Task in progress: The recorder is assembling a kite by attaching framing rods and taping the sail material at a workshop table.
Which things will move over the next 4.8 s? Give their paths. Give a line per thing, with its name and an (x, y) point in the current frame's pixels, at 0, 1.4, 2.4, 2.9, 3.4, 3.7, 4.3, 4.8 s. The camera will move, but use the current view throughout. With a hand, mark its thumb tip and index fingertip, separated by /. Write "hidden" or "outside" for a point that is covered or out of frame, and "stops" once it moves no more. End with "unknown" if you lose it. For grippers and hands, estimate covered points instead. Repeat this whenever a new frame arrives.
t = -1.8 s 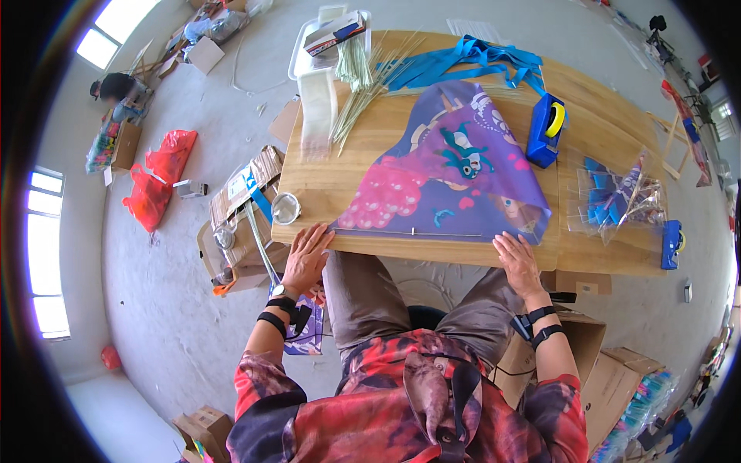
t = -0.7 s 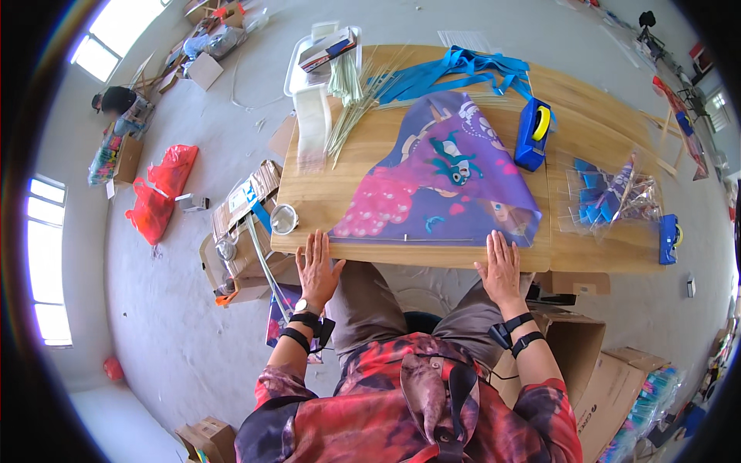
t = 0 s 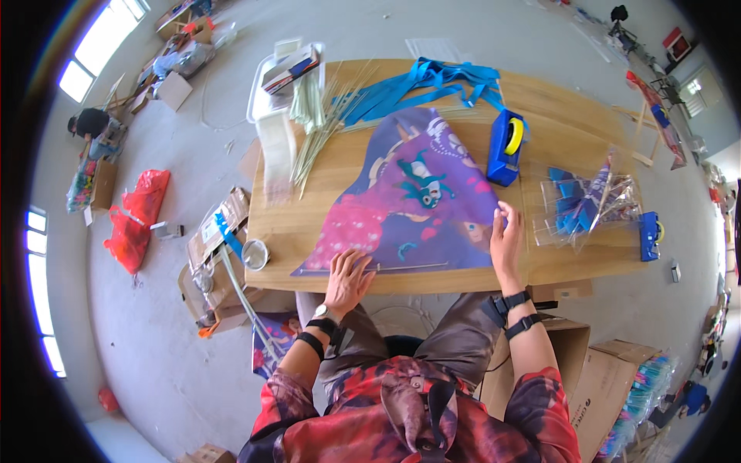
left hand: (372, 274)/(368, 256) (374, 276)/(366, 251) (379, 292)/(382, 271) (381, 293)/(382, 271) (380, 293)/(382, 272) (380, 293)/(383, 271) (383, 294)/(390, 272) (385, 292)/(391, 272)
right hand: (496, 212)/(500, 204) (516, 177)/(516, 179) (404, 259)/(396, 267) (403, 258)/(394, 267) unknown

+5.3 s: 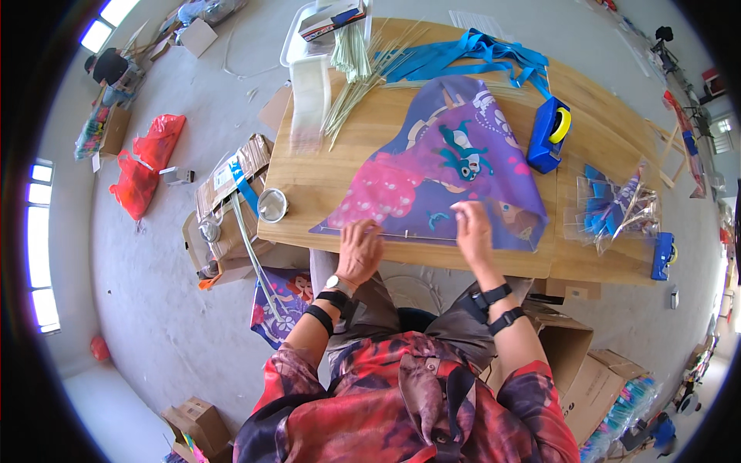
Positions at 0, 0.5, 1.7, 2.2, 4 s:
left hand: (379, 242)/(380, 228) (372, 231)/(368, 214) (373, 230)/(369, 213) (367, 235)/(362, 218) unknown
right hand: (460, 213)/(456, 208) (558, 156)/(559, 158) (554, 161)/(552, 162) (541, 160)/(539, 163) (411, 230)/(401, 236)

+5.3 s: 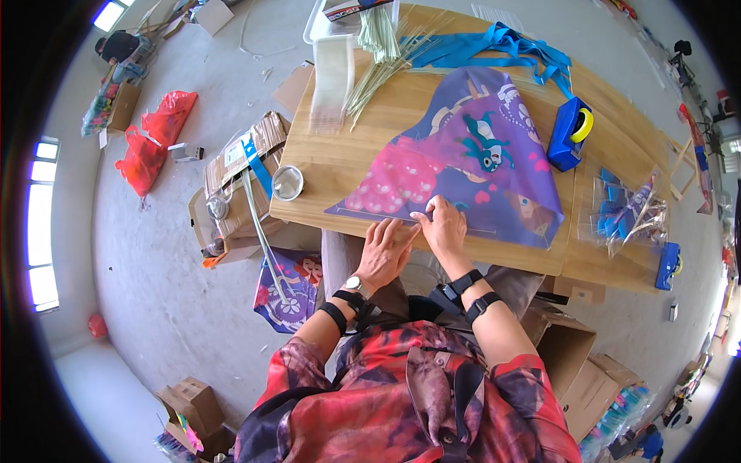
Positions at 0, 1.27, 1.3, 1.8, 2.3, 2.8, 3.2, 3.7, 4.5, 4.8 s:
purple printed kite sail: (460, 169) (453, 184) (453, 183) (447, 150) (465, 174) (457, 176) (458, 156) (452, 157) (445, 155) (442, 157)
thin white kite rod: (409, 220) (395, 248) (395, 247) hidden hidden hidden hidden hidden hidden hidden
thin white kite rod: hidden hidden hidden hidden hidden hidden hidden hidden (365, 133) (357, 149)
left hand: (407, 248)/(417, 227) (400, 242)/(403, 249) (400, 242)/(403, 249) (385, 109)/(387, 82) (473, 181)/(484, 161) (395, 141)/(388, 130) (401, 108)/(401, 99) (377, 87)/(377, 85) (351, 166)/(342, 154) (349, 170)/(344, 160)
right hand: (416, 215)/(431, 209) (434, 193)/(435, 183) (433, 189)/(434, 180) (522, 182)/(529, 176) (521, 237)/(520, 238) (533, 249)/(538, 247) (524, 253)/(548, 242) (520, 253)/(541, 244) (527, 246)/(545, 235) (530, 243)/(552, 230)

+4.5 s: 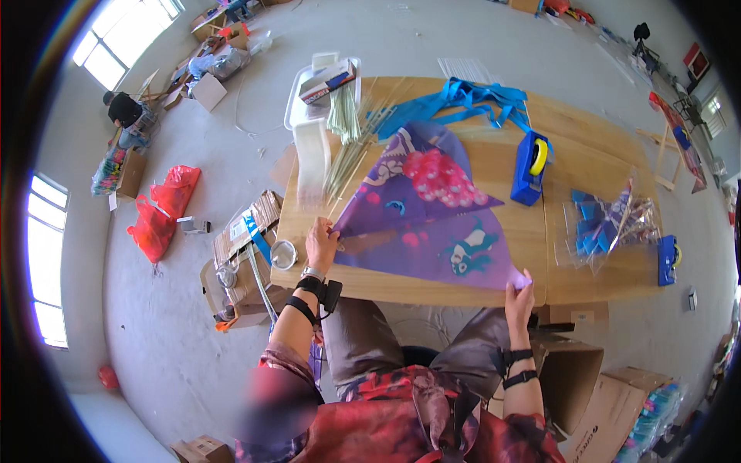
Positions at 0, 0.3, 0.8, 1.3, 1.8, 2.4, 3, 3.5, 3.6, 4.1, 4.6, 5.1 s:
thin white kite rod: (347, 205) (339, 218) (444, 288) (442, 294) (442, 293) (453, 280) (449, 281) (442, 270) (442, 271) (441, 275) (442, 277) (448, 279)
left hand: (339, 235)/(330, 226) (335, 239)/(330, 231) (425, 297)/(428, 293) (442, 296)/(446, 293) (445, 294)/(447, 294) (459, 282)/(460, 279) (456, 281)/(457, 279) (451, 275)/(455, 269) (450, 275)/(455, 265) (441, 279)/(450, 258) (372, 269)/(373, 256) (373, 291)/(374, 274)
right hand: (510, 283)/(526, 269) (510, 280)/(529, 263) (488, 272)/(484, 273) (486, 284)/(481, 287) (489, 283)/(483, 287) (520, 295)/(523, 285) (511, 301)/(514, 283) stops

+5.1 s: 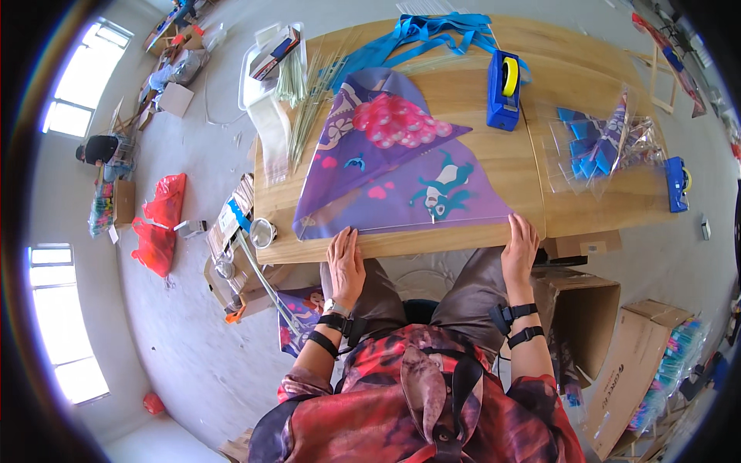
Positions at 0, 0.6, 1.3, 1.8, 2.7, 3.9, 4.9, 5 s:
left hand: (356, 250)/(354, 232) (359, 251)/(355, 231) (359, 251)/(355, 231) (361, 250)/(357, 231) (451, 158)/(452, 143) (486, 112)/(490, 117) (391, 115)/(389, 114) (354, 149)/(352, 147)
right hand: (514, 237)/(513, 215) (517, 234)/(516, 212) (516, 234)/(516, 213) (516, 235)/(515, 214) (518, 126)/(524, 118) (500, 297)/(499, 300) (510, 275)/(511, 272) (510, 264)/(511, 260)

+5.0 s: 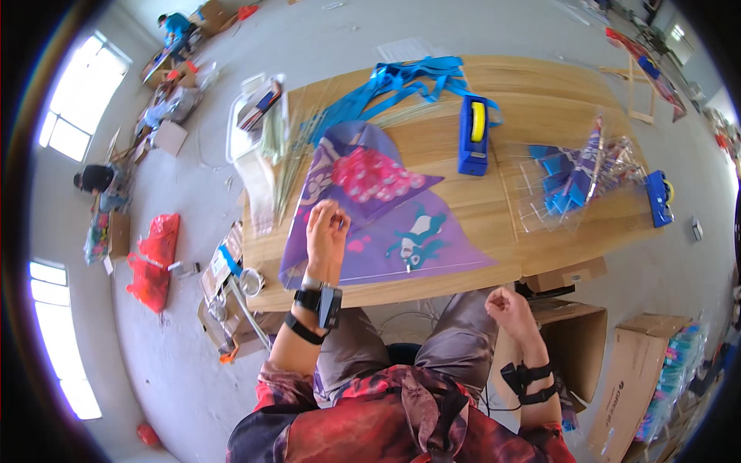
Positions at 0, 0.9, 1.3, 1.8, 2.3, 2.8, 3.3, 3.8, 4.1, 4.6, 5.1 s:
left hand: (331, 206)/(330, 204) (309, 293)/(307, 292) (321, 283)/(321, 281) (322, 283)/(323, 281) (328, 283)/(327, 282) (329, 284)/(317, 274) stops
right hand: (487, 306)/(489, 301) (491, 285)/(492, 285) (495, 267)/(496, 268) (494, 264)/(497, 263) (496, 262)/(499, 259) (495, 261)/(502, 245) (496, 259)/(503, 246) (495, 256)/(502, 245) (494, 257)/(498, 248) (491, 256)/(498, 250) (498, 256)/(509, 250)

